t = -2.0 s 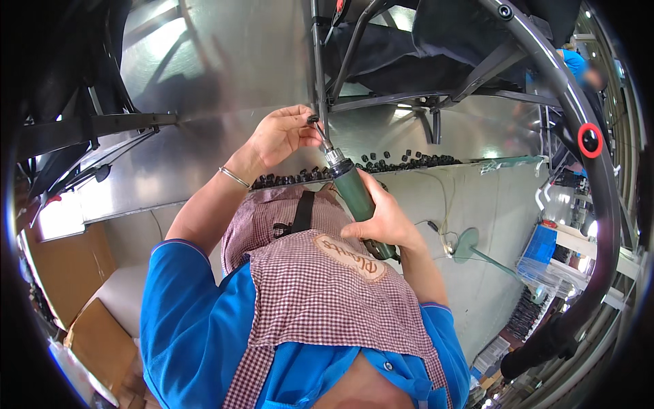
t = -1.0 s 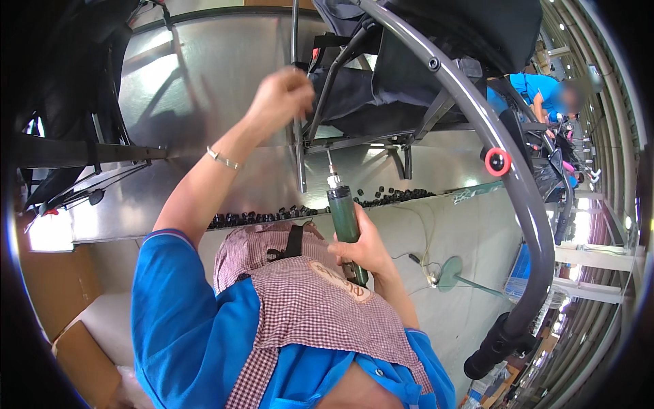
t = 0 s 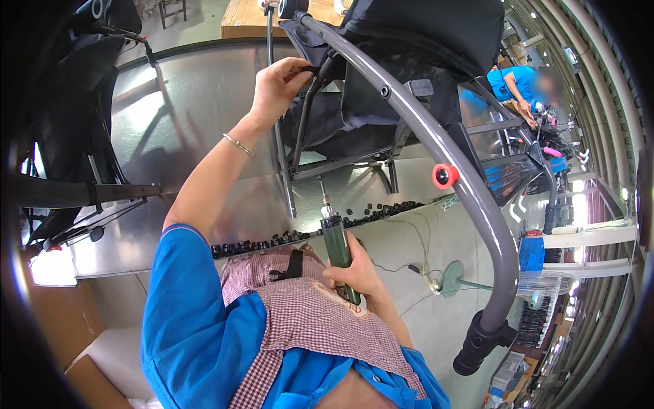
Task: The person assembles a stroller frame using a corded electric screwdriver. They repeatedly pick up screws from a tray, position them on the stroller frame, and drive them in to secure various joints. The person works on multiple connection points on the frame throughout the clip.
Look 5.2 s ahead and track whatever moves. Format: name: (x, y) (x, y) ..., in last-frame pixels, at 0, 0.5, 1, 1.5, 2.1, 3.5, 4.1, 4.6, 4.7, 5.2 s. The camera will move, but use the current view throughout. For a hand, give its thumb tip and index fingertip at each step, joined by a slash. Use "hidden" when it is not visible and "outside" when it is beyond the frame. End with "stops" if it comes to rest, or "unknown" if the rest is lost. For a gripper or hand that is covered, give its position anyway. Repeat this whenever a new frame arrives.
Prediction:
green corded electric screwdriver: (337, 247) (340, 230) (339, 176) (340, 162) (336, 154) (340, 273) (354, 261) (411, 226) (420, 227) (426, 227)
screw with black plastic cap: (320, 178) (323, 156) (324, 96) (322, 88) (318, 82) hidden hidden hidden hidden hidden
screw with black plastic cap: hidden hidden hidden hidden hidden (304, 214) (342, 197) (416, 164) (424, 167) (423, 173)
left hand: (309, 75)/(307, 68) (315, 90)/(315, 75) (328, 87)/(322, 71) (320, 91)/(322, 71) (316, 83)/(321, 72) (302, 211)/(304, 212) (340, 194)/(343, 195) (408, 121)/(408, 117) (419, 95)/(421, 92) (404, 31)/(407, 46)
right hand: (322, 273)/(332, 233) (324, 256)/(333, 216) (335, 191)/(328, 168) (338, 163)/(331, 157) (342, 146)/(323, 142) (328, 293)/(336, 254) (343, 285)/(351, 247) (404, 249)/(406, 209) (415, 249)/(413, 210) (427, 248)/(416, 214)

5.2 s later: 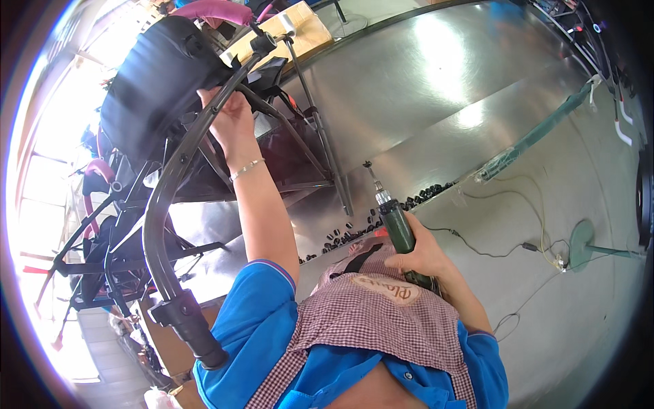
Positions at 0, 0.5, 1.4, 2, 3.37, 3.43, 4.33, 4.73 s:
green corded electric screwdriver: (400, 231) (390, 222) (386, 225) (379, 225) (364, 225) (355, 224) (298, 149) (271, 153)
screw with black plastic cap: (367, 164) (359, 157) (354, 161) (349, 161) (326, 130) (313, 127) (252, 94) (232, 102)
left hand: (203, 91)/(212, 96) (251, 94)/(263, 86) (234, 107)/(241, 98) (244, 104)/(240, 104) (268, 95)/(263, 94) stops
right hand: (385, 265)/(395, 214) (376, 256)/(385, 203) (371, 256)/(381, 211) (365, 252)/(373, 213) (348, 236)/(358, 215) (339, 226)/(347, 208) (283, 176)/(300, 134) (250, 152)/(276, 148)

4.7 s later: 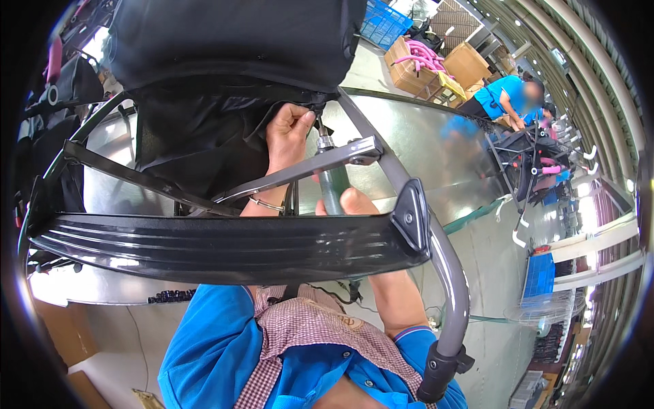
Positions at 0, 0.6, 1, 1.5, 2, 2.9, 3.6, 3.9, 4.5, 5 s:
green corded electric screwdriver: (335, 191) (375, 240) (380, 277) (381, 297) (375, 296) (351, 289) (346, 277) (345, 274) (348, 274) (357, 277)
screw with black plastic cap: hidden hidden hidden (331, 255) (346, 244) (327, 232) (331, 217) (328, 213) (332, 216) (339, 220)
left hand: (312, 114)/(310, 116) (261, 103)/(261, 99) (309, 248)/(313, 243) (330, 257)/(332, 254) (345, 243)/(345, 244) (329, 228)/(327, 232) (283, 138)/(278, 137) (276, 146)/(273, 145) (278, 137)/(269, 136) (287, 140)/(283, 144)
right hand: (343, 188)/(316, 180) (369, 254)/(355, 226) (377, 289)/(368, 264) (377, 306)/(372, 285) (368, 312)/(368, 282) (340, 310)/(348, 268) (335, 297)/(342, 259) (335, 293)/(338, 258) (336, 294)/(344, 257) (345, 295)/(351, 260)

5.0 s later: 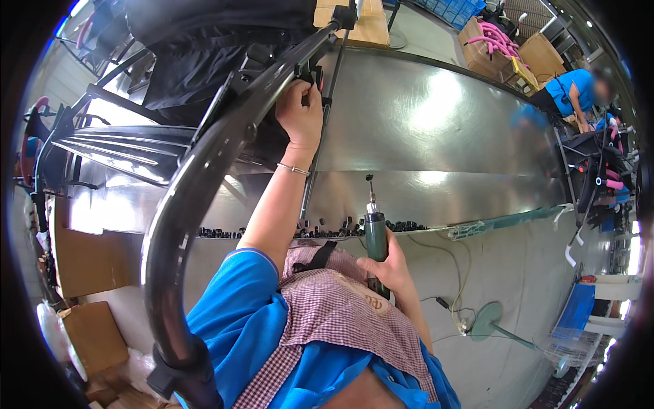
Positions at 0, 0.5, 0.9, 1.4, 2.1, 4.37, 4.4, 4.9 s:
green corded electric screwdriver: (377, 244) (369, 218) (338, 179) (320, 165) (331, 139) (314, 188) (314, 188) (356, 197)
black stroller with pink bar: (215, 74) (215, 74) (215, 74) (215, 74) (227, 41) (53, 144) (59, 143) (115, 112)
screw with black plastic cap: (369, 177) (354, 144) (316, 95) (303, 86) hidden hidden hidden hidden
left hand: (315, 85)/(309, 88) (311, 93)/(303, 85) (305, 89)/(296, 83) (300, 88)/(296, 85) (306, 71)/(307, 67) (171, 206)/(171, 207) (172, 199)/(172, 201) (170, 171)/(167, 174)
right hand: (357, 261)/(377, 225) (349, 239)/(366, 198) (312, 201)/(336, 154) (302, 175)/(316, 151) (323, 126)/(323, 136) (261, 109)/(268, 86) (278, 112)/(286, 91) (355, 181)/(376, 181)

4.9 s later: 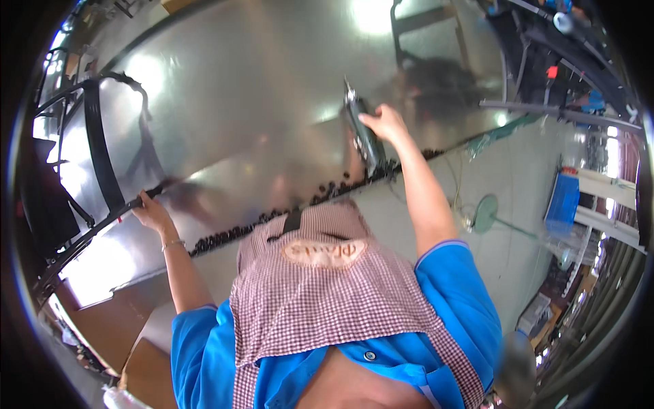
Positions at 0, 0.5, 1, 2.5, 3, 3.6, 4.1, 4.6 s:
green corded electric screwdriver: (364, 133) (401, 139) (420, 206) (391, 211) (410, 210) (450, 222) (480, 211) hidden
black stroller with pink bar: (552, 56) (552, 56) (552, 56) (552, 56) (552, 56) (552, 56) (562, 67) (507, 28)
screw with black plastic cap: hidden hidden hidden hidden (411, 140) (486, 167) (521, 178) hidden
left hand: (143, 192)/(141, 196) (303, 180)/(306, 176) (365, 181)/(367, 180) (341, 174)/(341, 174) (407, 139)/(409, 136) (512, 123)/(526, 109) (551, 120)/(545, 116) (527, 195)/(522, 176)
right hand: (361, 117)/(379, 111) (410, 126)/(390, 131) (435, 200)/(418, 198) (387, 237)/(405, 203) (403, 240)/(420, 202) (454, 221)/(449, 209) (493, 206)/(487, 202) (557, 117)/(548, 105)

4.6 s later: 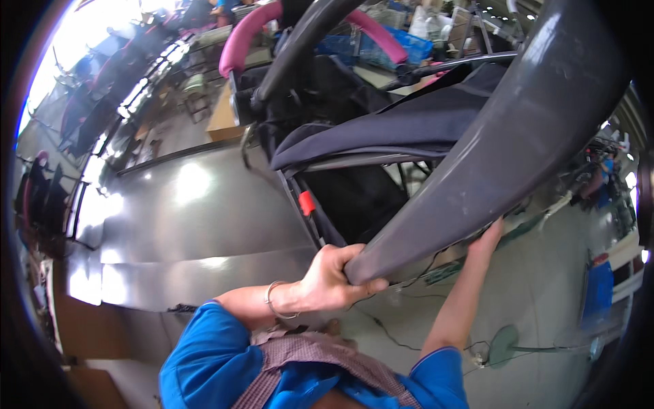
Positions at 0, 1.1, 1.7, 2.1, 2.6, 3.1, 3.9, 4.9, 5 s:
green corded electric screwdriver: hidden (224, 258) (259, 279) (356, 287) (451, 307) (495, 285) (522, 268) (294, 316) (291, 315)
black stroller with pink bar: (368, 143) (129, 171) (91, 178) (77, 215) stops
black stroller with pink bar: hidden (502, 125) (502, 125) (502, 125) (524, 136) (501, 129) (360, 133) (236, 162) (246, 150)
screw with black plastic cap: hidden (242, 176) (260, 212) (386, 235) (483, 282) (533, 259) (597, 207) (261, 259) (260, 257)
left hand: (381, 281)/(375, 264) (128, 239)/(131, 245) (51, 245)/(48, 254) (265, 170)/(266, 163) (490, 157)/(487, 155) (434, 125)/(431, 136) (270, 201)/(284, 172) (157, 189)/(156, 187) (165, 191)/(157, 189)
right hand: (502, 205)/(492, 199) (209, 265)/(213, 244) (257, 270)/(254, 270) (366, 280)/(350, 267) (457, 304)/(450, 296) (493, 281)/(494, 275) (518, 263)/(527, 243) (286, 328)/(286, 311) (284, 327)/(284, 312)

